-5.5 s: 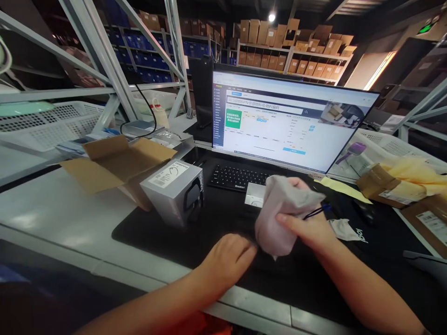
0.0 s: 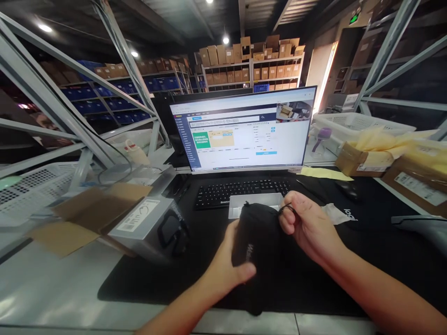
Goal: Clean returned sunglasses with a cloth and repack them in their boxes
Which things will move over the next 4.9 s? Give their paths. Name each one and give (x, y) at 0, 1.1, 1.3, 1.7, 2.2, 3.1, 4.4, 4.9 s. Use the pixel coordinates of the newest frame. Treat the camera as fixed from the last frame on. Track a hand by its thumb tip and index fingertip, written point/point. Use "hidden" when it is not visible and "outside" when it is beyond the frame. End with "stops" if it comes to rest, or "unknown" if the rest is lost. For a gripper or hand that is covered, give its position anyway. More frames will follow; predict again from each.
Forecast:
black zippered glasses case: (257, 253) (269, 264) (266, 263) (257, 219) (336, 180) (249, 231) (284, 240) (276, 247)
silver inner box tray: (254, 202) (254, 202) (254, 202) (254, 202) (264, 224) (250, 234) (272, 236) (274, 254)
sunglasses box sleeve with glasses picture: (150, 229) (150, 229) (150, 229) (150, 229) (150, 229) (150, 229) (206, 220) (218, 228)
left hand: (258, 266)/(243, 221) (246, 288)/(258, 230) (239, 297)/(260, 242) (252, 229)/(267, 201) (236, 239)/(239, 246) (230, 258)/(234, 243) (173, 219)/(177, 220) (186, 228)/(184, 232)
right hand: (292, 193)/(288, 210) (277, 209)/(286, 219) (267, 225)/(279, 230) (272, 239)/(276, 183) (358, 165)/(363, 140) (270, 224)/(268, 203) (285, 263)/(306, 267) (285, 280)/(300, 278)

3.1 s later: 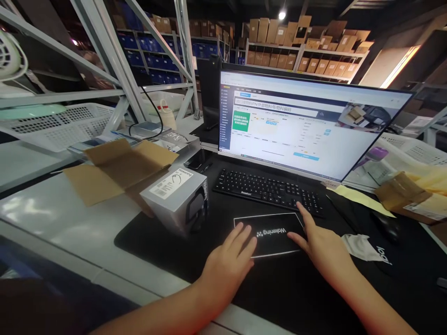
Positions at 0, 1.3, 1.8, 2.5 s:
black zippered glasses case: (270, 234) (321, 264) (302, 264) (305, 282)
silver inner box tray: (270, 236) (305, 254) (297, 271) (304, 292)
sunglasses box sleeve with glasses picture: (177, 197) (229, 207) (237, 219) (232, 234)
left hand: (247, 255)/(256, 242) (201, 197)/(202, 198) (210, 209)/(204, 211) (208, 229)/(202, 228)
right hand: (293, 233)/(297, 211) (318, 289)/(345, 305) (307, 304)/(325, 308) (354, 298)/(352, 257)

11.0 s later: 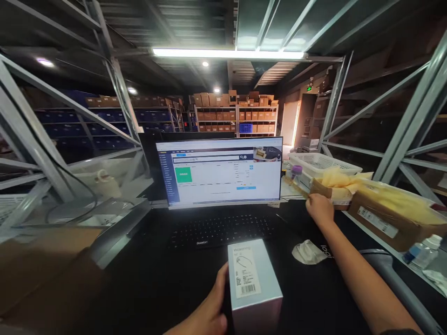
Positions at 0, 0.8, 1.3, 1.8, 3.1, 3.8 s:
sunglasses box sleeve with glasses picture: (254, 282) (246, 314) stops
yellow sticker sheet: (297, 196) (239, 191) (237, 213) (233, 208) (230, 218) (174, 181)
left hand: (234, 316)/(234, 256) (235, 230)/(239, 218) (231, 237)/(237, 227) (230, 241)/(235, 231) (220, 232)/(228, 226) (187, 203)/(187, 201)
right hand: (304, 194)/(305, 194) (249, 221)/(248, 209) (247, 242)/(242, 233) (245, 238)/(242, 239) (249, 246)/(242, 250) (260, 253)/(258, 263)

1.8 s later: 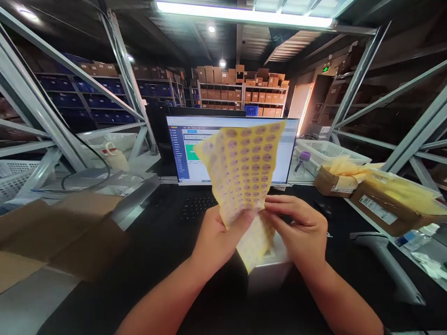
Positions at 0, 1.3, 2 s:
yellow sticker sheet: (244, 186) (242, 195) (188, 155)
left hand: (253, 211)/(256, 203) (244, 202)/(248, 199) (210, 175)/(208, 173)
right hand: (265, 210)/(264, 209) (270, 217)/(265, 219) (273, 225)/(272, 234)

